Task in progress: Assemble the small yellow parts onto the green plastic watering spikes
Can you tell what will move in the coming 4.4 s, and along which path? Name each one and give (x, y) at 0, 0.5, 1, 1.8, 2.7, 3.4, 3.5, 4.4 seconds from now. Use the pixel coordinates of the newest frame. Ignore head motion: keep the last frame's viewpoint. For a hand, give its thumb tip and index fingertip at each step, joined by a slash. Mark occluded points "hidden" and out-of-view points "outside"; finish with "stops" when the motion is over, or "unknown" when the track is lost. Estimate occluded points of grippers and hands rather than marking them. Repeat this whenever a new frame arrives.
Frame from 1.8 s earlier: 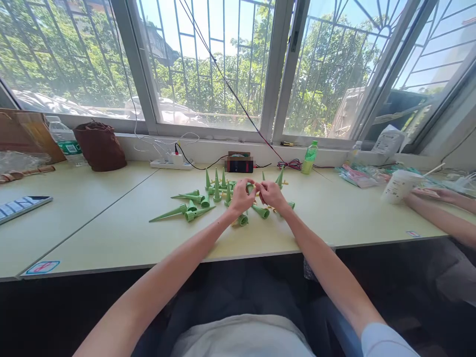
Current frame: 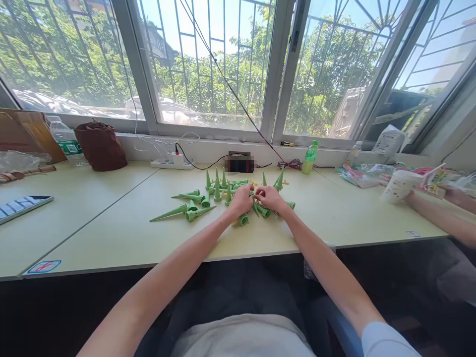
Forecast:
green plastic watering spike: (264, 179) (264, 179) (264, 179) (261, 183) (254, 184) (251, 184) stops
left hand: (253, 196)/(255, 192) (253, 193)/(255, 189) (253, 192)/(256, 189) (246, 189)/(250, 181) (248, 188)/(250, 183) (246, 190)/(250, 183) (247, 190)/(250, 184) (251, 183)/(252, 181)
right hand: (255, 196)/(255, 198) (269, 186)/(265, 182) (269, 193)/(263, 182) (267, 189)/(261, 183) (250, 189)/(245, 193) (252, 186)/(248, 184) (250, 190)/(244, 189) (254, 182)/(253, 182)

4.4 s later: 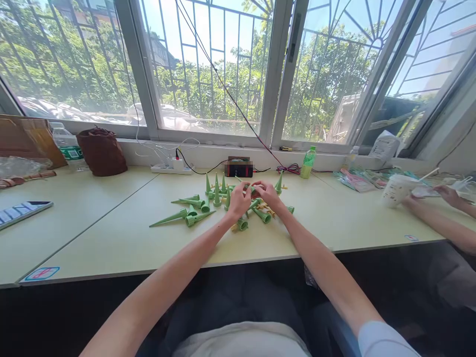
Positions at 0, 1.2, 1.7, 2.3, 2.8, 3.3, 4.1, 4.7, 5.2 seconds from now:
small yellow valve part: hidden (256, 197) (255, 196) (254, 195) (251, 188) (250, 188) stops
left hand: (250, 188)/(252, 186) (252, 191)/(250, 188) (252, 192)/(251, 189) (252, 193)/(251, 189) (250, 194)/(251, 186) stops
right hand: (253, 187)/(252, 186) (261, 202)/(254, 197) (260, 201)/(254, 198) (259, 198)/(255, 198) (255, 187)/(250, 187) (252, 188)/(250, 190) (254, 190)/(251, 193) (254, 190)/(253, 196) (253, 192)/(254, 198)

